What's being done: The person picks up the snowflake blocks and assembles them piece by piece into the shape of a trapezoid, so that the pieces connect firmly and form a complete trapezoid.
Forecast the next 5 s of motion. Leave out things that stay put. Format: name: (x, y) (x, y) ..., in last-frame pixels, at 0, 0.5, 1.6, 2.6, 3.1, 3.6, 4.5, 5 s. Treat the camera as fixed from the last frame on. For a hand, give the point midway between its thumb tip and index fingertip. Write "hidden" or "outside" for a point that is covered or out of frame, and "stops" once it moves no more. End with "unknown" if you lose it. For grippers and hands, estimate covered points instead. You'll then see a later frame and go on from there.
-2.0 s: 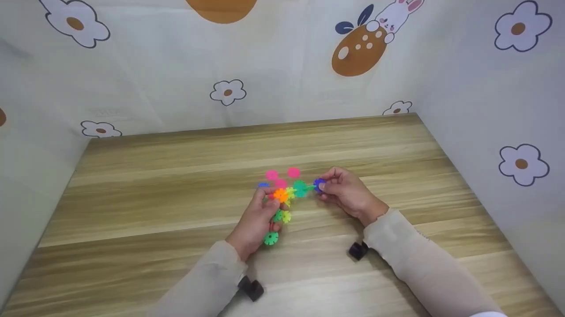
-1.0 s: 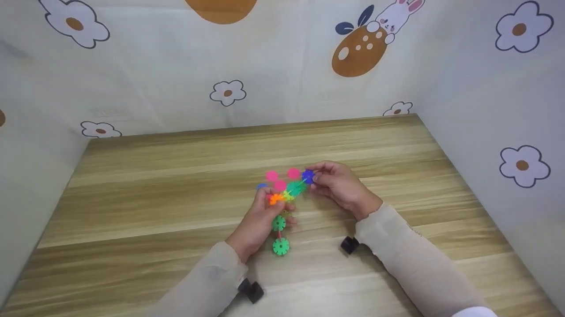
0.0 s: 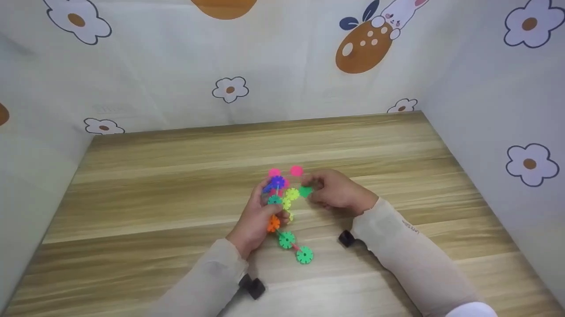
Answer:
green snowflake block: (305, 191) (308, 202) (290, 194) (288, 197) (288, 195) (286, 197) (281, 194) (280, 195)
pink snowflake block: (297, 171) (297, 171) (297, 171) (297, 171) (297, 171) (297, 171) (295, 171) (303, 188)
right hand: (302, 195) (307, 205) (291, 194) (291, 196) (290, 197) (286, 202) (293, 185) (300, 190)

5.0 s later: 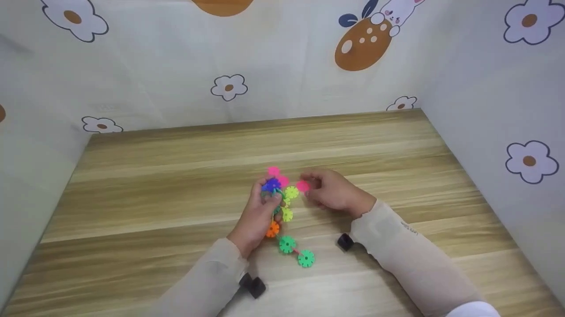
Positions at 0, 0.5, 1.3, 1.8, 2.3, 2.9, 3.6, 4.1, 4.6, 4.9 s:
pink snowflake block: (303, 186) (307, 201) (289, 203) (288, 204) (287, 201) (280, 199) (286, 205) stops
yellow snowflake block: (287, 215) (287, 215) (287, 215) (287, 215) (287, 215) (287, 215) (303, 221) (298, 213) stops
right hand: (300, 188) (304, 204) (290, 202) (288, 204) (287, 201) (289, 211) (302, 225) (301, 216) stops

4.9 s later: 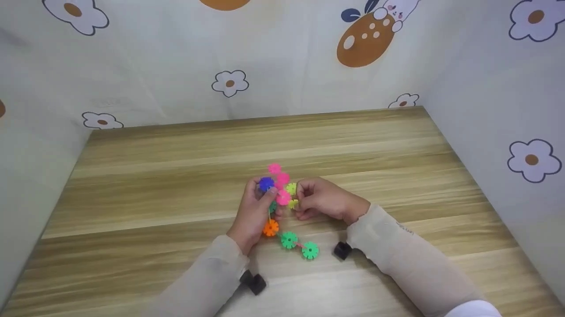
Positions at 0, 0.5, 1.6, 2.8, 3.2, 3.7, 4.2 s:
pink snowflake block: (282, 197) (282, 198) (283, 197) (272, 191) stops
yellow snowflake block: (294, 204) (291, 204) (290, 203) (280, 193) stops
yellow snowflake block: (290, 188) (290, 188) hidden (296, 194) (303, 201) (295, 199) (294, 201)
left hand: (269, 186) (268, 185) (268, 183) (254, 181) stops
right hand: (297, 207) (295, 210) (287, 203) (295, 192) (300, 206) (294, 200) (295, 201)

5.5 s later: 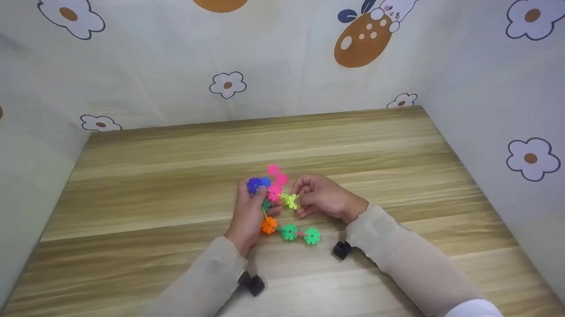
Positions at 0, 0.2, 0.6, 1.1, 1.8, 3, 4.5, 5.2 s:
pink snowflake block: (274, 193) (274, 192) (263, 189) stops
yellow snowflake block: (282, 196) (281, 198) (272, 192) (274, 193) (273, 192) stops
yellow snowflake block: (291, 202) (290, 202) (282, 195) (283, 196) (283, 195) (282, 192) stops
yellow snowflake block: (283, 200) (283, 200) (283, 200) (294, 201) (298, 200) (293, 194) (291, 194) (291, 189)
left hand: (257, 185) (258, 186) (247, 183) (247, 182) stops

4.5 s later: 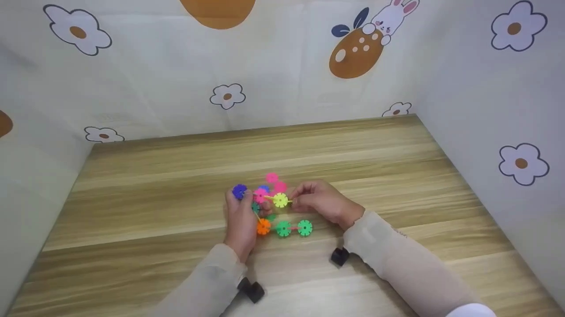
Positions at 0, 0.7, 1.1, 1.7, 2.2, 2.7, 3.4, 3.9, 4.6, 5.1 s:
multicolored snowflake block chain: (265, 213) (265, 212) (271, 212) (273, 210) (274, 206) (278, 204) (284, 190) (308, 191) (315, 193) (314, 195)
green snowflake block: hidden hidden hidden hidden hidden hidden hidden (296, 169) (309, 170) (313, 170)
pink snowflake block: (260, 195) (261, 195) (264, 197) (265, 195) (266, 195) (274, 194) (273, 197) (295, 179) (306, 179) (308, 178)
yellow snowflake block: (270, 197) (270, 195) (273, 194) (274, 193) (273, 192) hidden hidden (295, 190) (304, 188) (302, 185)
yellow snowflake block: (280, 200) (281, 197) (283, 191) (284, 191) (282, 191) (286, 195) (292, 199) (294, 199) (300, 198) (296, 193)
yellow snowflake block: (290, 201) (290, 196) (293, 190) (293, 189) (291, 189) (296, 196) (302, 205) (294, 210) (297, 209) (290, 202)
left hand: (244, 191) (242, 190) (251, 195) (250, 195) (251, 194) (260, 190) (265, 189) (260, 206) (269, 218) (268, 220)
right hand: (288, 205) (290, 198) (292, 191) (291, 194) (288, 190) (281, 206) (294, 180) (308, 173) (309, 181) (306, 180)

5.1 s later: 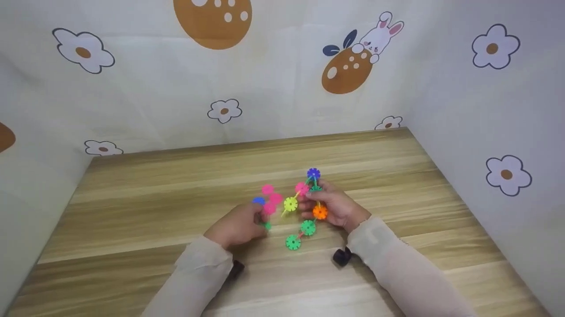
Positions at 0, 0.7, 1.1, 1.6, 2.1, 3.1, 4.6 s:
yellow snowflake block: (284, 213) (283, 209) (283, 213) (282, 213) (281, 214) (282, 206) (281, 200)
green snowflake block: (267, 227) (265, 227) (265, 229) (267, 232) (268, 225) (272, 213) (272, 204)
left hand: (263, 231) (263, 229) (260, 232) (261, 235) (262, 228) (266, 213) (252, 202)

